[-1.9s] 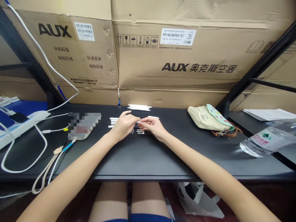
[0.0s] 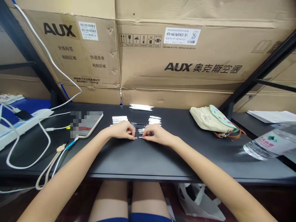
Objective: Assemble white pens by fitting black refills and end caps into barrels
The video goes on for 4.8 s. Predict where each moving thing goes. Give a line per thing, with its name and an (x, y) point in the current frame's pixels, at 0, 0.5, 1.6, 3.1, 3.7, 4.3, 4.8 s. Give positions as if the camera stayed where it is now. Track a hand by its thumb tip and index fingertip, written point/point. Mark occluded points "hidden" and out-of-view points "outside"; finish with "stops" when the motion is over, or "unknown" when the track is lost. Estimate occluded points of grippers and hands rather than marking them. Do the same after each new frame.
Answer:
white pen barrel: hidden (138, 109) (137, 120) (135, 125) (136, 130) (135, 128) (131, 131)
white pen tip section: hidden hidden (149, 120) (148, 120) (150, 128) (150, 125) (150, 120)
small white pen plunger: (141, 137) (142, 130) hidden hidden hidden hidden hidden
left hand: (135, 140)/(133, 140) (133, 134)/(131, 133) (138, 122)/(140, 120) (140, 123)/(140, 130) (142, 129)/(141, 136) (142, 127)/(141, 134) (142, 127)/(146, 126)
right hand: (144, 138)/(143, 140) (144, 125)/(145, 127) (146, 117)/(147, 120) (145, 125)/(144, 124) (147, 130)/(147, 126) (147, 128)/(147, 125) (148, 122)/(148, 119)

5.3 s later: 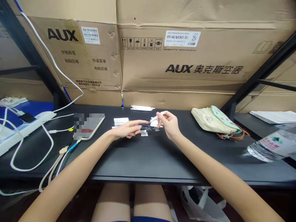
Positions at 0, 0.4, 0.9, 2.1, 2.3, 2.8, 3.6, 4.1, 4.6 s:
white pen barrel: (132, 130) (129, 127) (129, 127) (130, 125) (132, 126) (128, 122) (135, 120) (134, 117) (121, 118)
black pen refill: (145, 124) (140, 115) (140, 115) (141, 115) (144, 119) (148, 116) (144, 126) hidden hidden
left hand: (144, 128)/(149, 123) (138, 119)/(140, 115) (137, 119)/(139, 116) (138, 120)/(139, 116) (142, 123)/(143, 121) (135, 116)/(138, 118) (140, 121)/(141, 122) (138, 120)/(141, 122) (123, 120)/(125, 120)
right hand: (156, 114)/(159, 118) (159, 118)/(161, 119) (158, 120)/(156, 121) (158, 131)/(159, 132) (153, 129)/(157, 128) (155, 118)/(158, 119) (148, 118)/(146, 122) (146, 125)/(146, 122) (151, 123)/(150, 117)

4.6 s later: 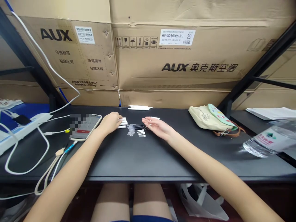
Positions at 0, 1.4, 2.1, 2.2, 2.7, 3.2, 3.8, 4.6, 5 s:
white pen barrel: hidden hidden hidden hidden (136, 108) (136, 108) (134, 107) (135, 126) (136, 127)
white pen tip section: hidden hidden hidden hidden hidden hidden (143, 107) (147, 124) (147, 126)
small white pen plunger: hidden (143, 122) (141, 129) (140, 130) (140, 130) hidden hidden hidden hidden
left hand: (120, 120)/(122, 120) (131, 130)/(130, 131) (131, 130)/(131, 132) (130, 130)/(131, 132) (133, 125)/(132, 127) (127, 120)/(128, 123) (126, 118)/(128, 116) (140, 127)/(135, 135) (140, 129)/(136, 135)
right hand: (148, 122)/(147, 117) (145, 122)/(147, 121) (143, 129)/(144, 130) (144, 129)/(144, 131) (142, 129)/(143, 130) (143, 111)/(142, 110) (140, 109)/(140, 109) (143, 125)/(143, 125) (143, 124)/(143, 127)

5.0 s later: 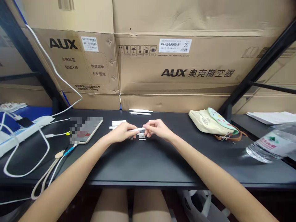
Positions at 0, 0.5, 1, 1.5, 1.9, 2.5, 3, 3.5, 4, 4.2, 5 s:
white pen barrel: (136, 129) (136, 129) (135, 131) (131, 132) (129, 131) (129, 128) (130, 131) (128, 130) (130, 131) (125, 125) (129, 119)
white pen tip section: (148, 128) (148, 128) (148, 129) (148, 122) (149, 120) (154, 122) (154, 122) (153, 122) hidden hidden hidden
black pen refill: hidden hidden hidden (140, 128) (141, 124) (139, 120) (141, 128) (140, 126) (142, 129) (142, 119) (139, 129)
left hand: (140, 131)/(136, 138) (140, 132)/(136, 138) (142, 134)/(139, 139) (141, 131)/(142, 136) (139, 129)/(144, 123) (136, 125)/(140, 121) (140, 131)/(142, 130) (137, 129)/(138, 128) (140, 131)/(143, 130) (130, 119)/(135, 118) (135, 125)/(141, 126)
right hand: (143, 127)/(143, 130) (143, 127)/(144, 129) (143, 130)/(144, 130) (147, 122)/(149, 119) (151, 116)/(153, 118) (154, 124)/(157, 124) (145, 127)/(145, 128) (154, 136)/(155, 137) (143, 128)/(145, 129) (151, 119)/(152, 120) (143, 121)/(141, 126)

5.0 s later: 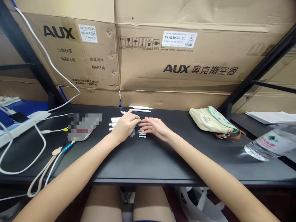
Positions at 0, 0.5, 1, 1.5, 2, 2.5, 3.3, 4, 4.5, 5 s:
white pen barrel: (129, 116) (132, 116) (119, 119) hidden hidden hidden hidden hidden hidden hidden
white pen barrel: (138, 110) (138, 110) (138, 110) (138, 110) (138, 110) (138, 110) (138, 111) (134, 128) stops
white pen tip section: hidden hidden hidden hidden hidden hidden (148, 115) (147, 126) stops
small white pen plunger: hidden hidden hidden (143, 125) (140, 131) (141, 131) hidden hidden hidden hidden
left hand: (136, 121)/(141, 123) (137, 122)/(142, 123) (120, 119)/(123, 121) (140, 125)/(140, 122) (134, 130)/(134, 130) (132, 123)/(133, 124) (129, 120)/(132, 118) (143, 130)/(143, 133) (143, 133)/(141, 135) (143, 132)/(141, 135)
right hand: (144, 118)/(141, 123) (143, 125)/(142, 123) (146, 120)/(146, 121) (142, 124)/(143, 125) (141, 132)/(141, 134) (147, 115)/(146, 116) (144, 114)/(144, 115) (144, 128)/(146, 129) (145, 129)/(147, 133) (144, 131)/(146, 129)

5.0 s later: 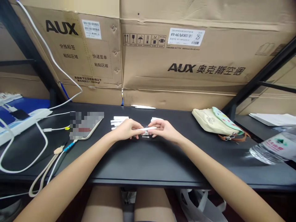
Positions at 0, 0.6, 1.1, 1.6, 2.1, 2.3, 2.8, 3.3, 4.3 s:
white pen barrel: (139, 129) (138, 130) (134, 130) (132, 128) (131, 124) stops
white pen tip section: (152, 128) (153, 128) (155, 122) (157, 119) (160, 118) (159, 117) (157, 118) hidden hidden
black pen refill: hidden hidden (146, 127) (146, 123) (143, 114) (143, 115) (144, 117) (147, 120) (148, 120)
left hand: (147, 132)/(144, 135) (147, 132)/(144, 135) (145, 131)/(145, 133) (142, 126)/(148, 122) (139, 120)/(143, 115) (139, 120)/(144, 115) (139, 121)/(145, 117) (141, 124)/(147, 121) (142, 123)/(143, 124)
right hand: (149, 131)/(150, 129) (149, 129)/(151, 129) (154, 124)/(155, 120) (159, 116)/(162, 119) (160, 119)/(163, 119) (161, 118)/(162, 119) (162, 116)/(162, 117) (156, 127)/(157, 127) (153, 121)/(155, 122)

